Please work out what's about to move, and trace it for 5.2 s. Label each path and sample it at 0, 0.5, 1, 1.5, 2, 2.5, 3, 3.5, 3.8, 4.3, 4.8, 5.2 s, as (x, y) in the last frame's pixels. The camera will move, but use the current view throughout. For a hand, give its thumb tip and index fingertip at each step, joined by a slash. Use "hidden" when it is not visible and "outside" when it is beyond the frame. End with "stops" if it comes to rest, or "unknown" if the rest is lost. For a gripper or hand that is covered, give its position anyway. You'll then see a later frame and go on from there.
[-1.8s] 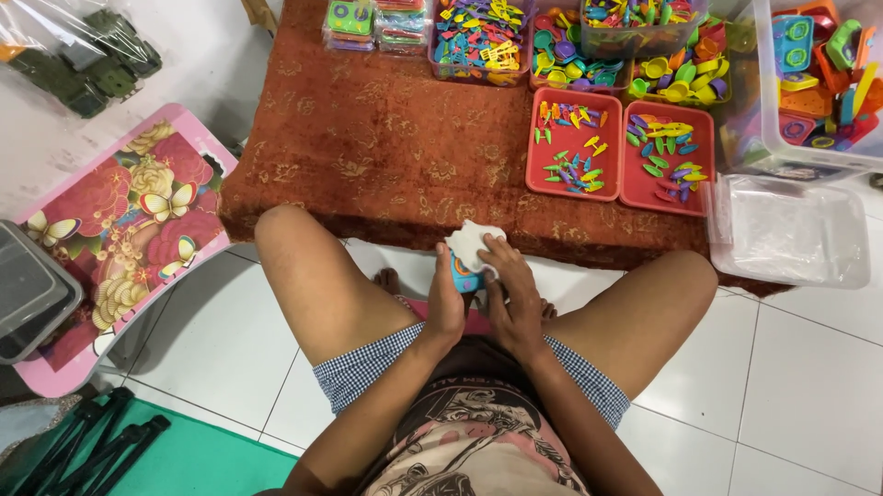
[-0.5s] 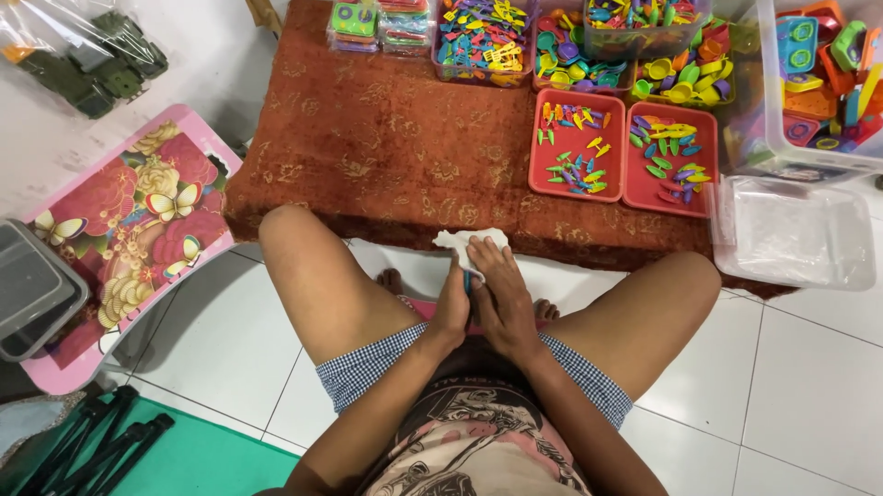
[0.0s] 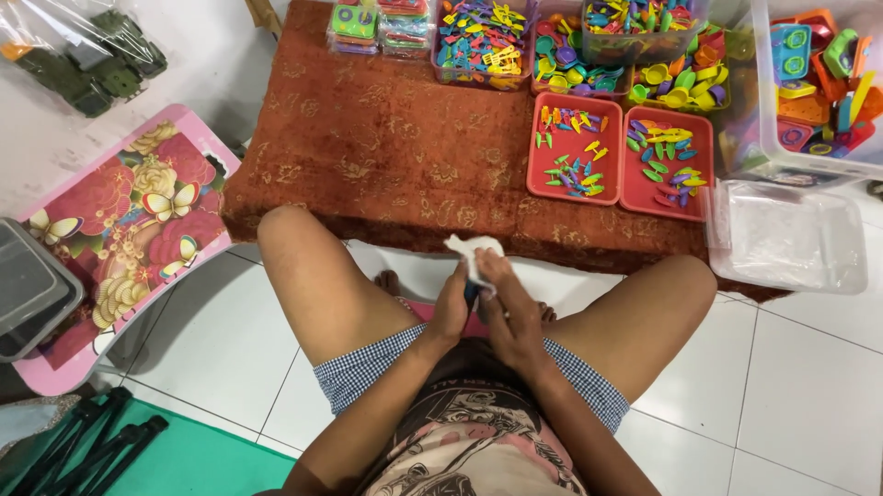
blue toy stove: (470, 288) (459, 266) (453, 266) hidden hidden hidden hidden (470, 291) (468, 287) (465, 281) (459, 279) (467, 279)
left hand: (469, 260)/(495, 271) (426, 232)/(471, 239) (425, 239)/(466, 245) (455, 253)/(472, 252) (447, 252)/(467, 255) (449, 255)/(473, 252) (443, 240)/(474, 234) (439, 240)/(489, 243) (423, 233)/(473, 231) (447, 245)/(481, 247) (432, 240)/(471, 236) (448, 239)/(483, 245)
right hand: (482, 290)/(476, 258) (488, 287)/(485, 253) (479, 292)/(472, 256) (473, 288)/(469, 247) (466, 301)/(458, 265) (480, 293)/(467, 275) (472, 295)/(461, 268) (473, 278)/(458, 270) (471, 295)/(456, 274) (484, 276)/(468, 261) (482, 281)/(471, 263) (486, 272)/(476, 258)

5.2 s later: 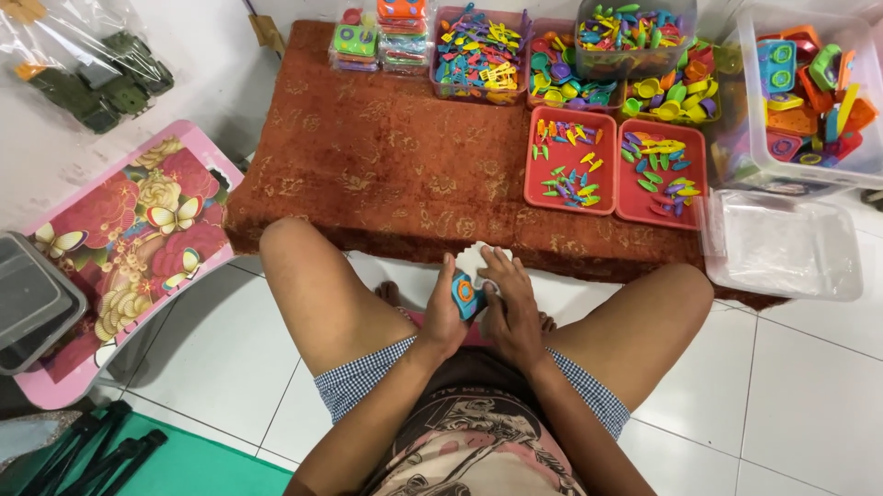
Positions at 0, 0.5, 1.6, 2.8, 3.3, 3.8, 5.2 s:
blue toy stove: (465, 292) (451, 282) (459, 294) (448, 297) (464, 294) (467, 287) (456, 288)
left hand: (446, 253)/(481, 258) (418, 248)/(466, 241) (430, 255)/(462, 258) (425, 251)/(468, 250) (443, 256)/(455, 252) (447, 252)/(475, 264) (432, 248)/(458, 260)
right hand: (484, 285)/(473, 272) (480, 294)/(469, 272) (478, 297)/(465, 268) (472, 309)/(463, 278) (484, 293)/(475, 264) (487, 292)/(484, 256) (482, 287)/(477, 255)

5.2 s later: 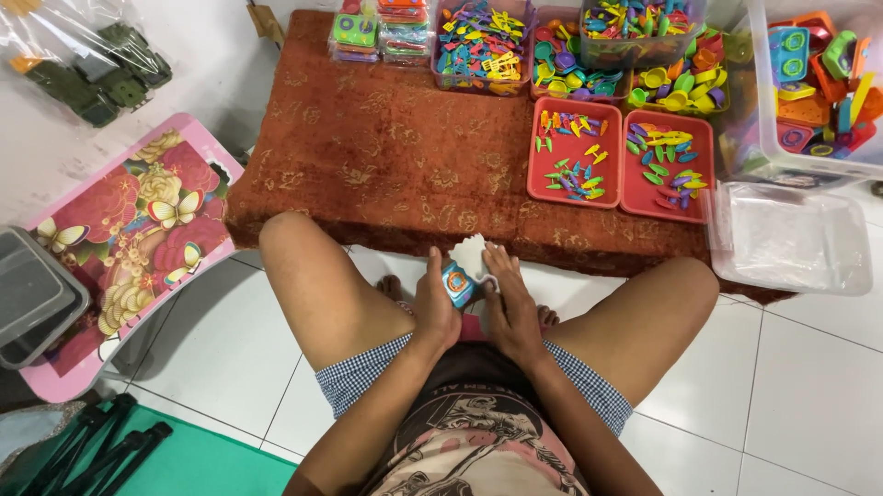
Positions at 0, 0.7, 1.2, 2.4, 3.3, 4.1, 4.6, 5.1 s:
blue toy stove: (459, 282) (459, 278) hidden (485, 284) (495, 289) (485, 285) (483, 277) (487, 276)
white wiping cloth: (473, 258) (474, 252) (452, 262) (497, 255) (513, 270) (515, 280) (506, 284) (504, 283)
left hand: (436, 242)/(462, 255) (431, 243)/(463, 250) (405, 241)/(456, 234) (474, 261)/(489, 270) (496, 266)/(500, 272) (473, 259)/(490, 272) (476, 256)/(497, 269) (476, 264)/(496, 268)
right hand: (486, 282)/(481, 249) (480, 282)/(477, 246) (456, 302)/(446, 265) (513, 274)/(509, 250) (510, 285)/(533, 303) (524, 278)/(525, 274) (491, 284)/(497, 268) (493, 276)/(485, 271)

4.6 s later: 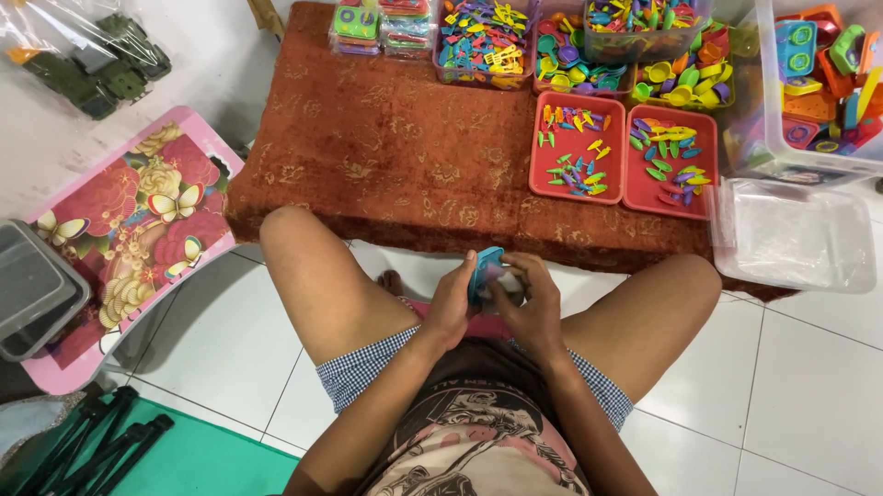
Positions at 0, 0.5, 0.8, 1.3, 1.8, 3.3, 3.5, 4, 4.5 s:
left hand: (475, 252)/(497, 266) (475, 261)/(496, 265) (470, 254)/(496, 264) (466, 254)/(495, 263) (467, 255)/(492, 265) (467, 255)/(484, 242) (457, 249)/(471, 239) (477, 263)/(485, 242) (465, 260)/(477, 245)
right hand: (491, 281)/(497, 265) (493, 273)/(485, 268) (496, 276)/(494, 267) (483, 282)/(475, 274) (487, 280)/(480, 273) (497, 263)/(500, 253) (498, 262)/(500, 256) (493, 263)/(497, 254) (485, 270)/(489, 262)

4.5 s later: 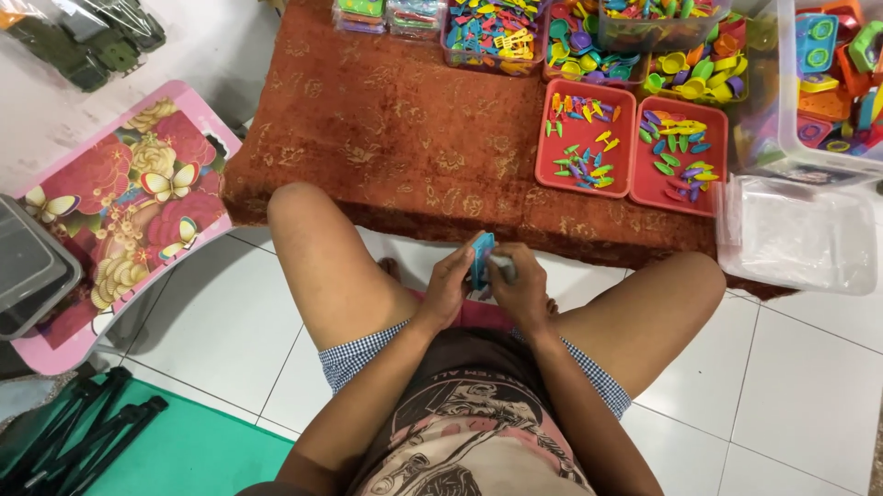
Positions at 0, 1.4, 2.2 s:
left hand: (469, 249)/(482, 235) (460, 241)/(486, 245) (452, 236)/(480, 240)
right hand: (490, 260)/(494, 252) (488, 265)/(486, 258) (475, 276)/(466, 268)

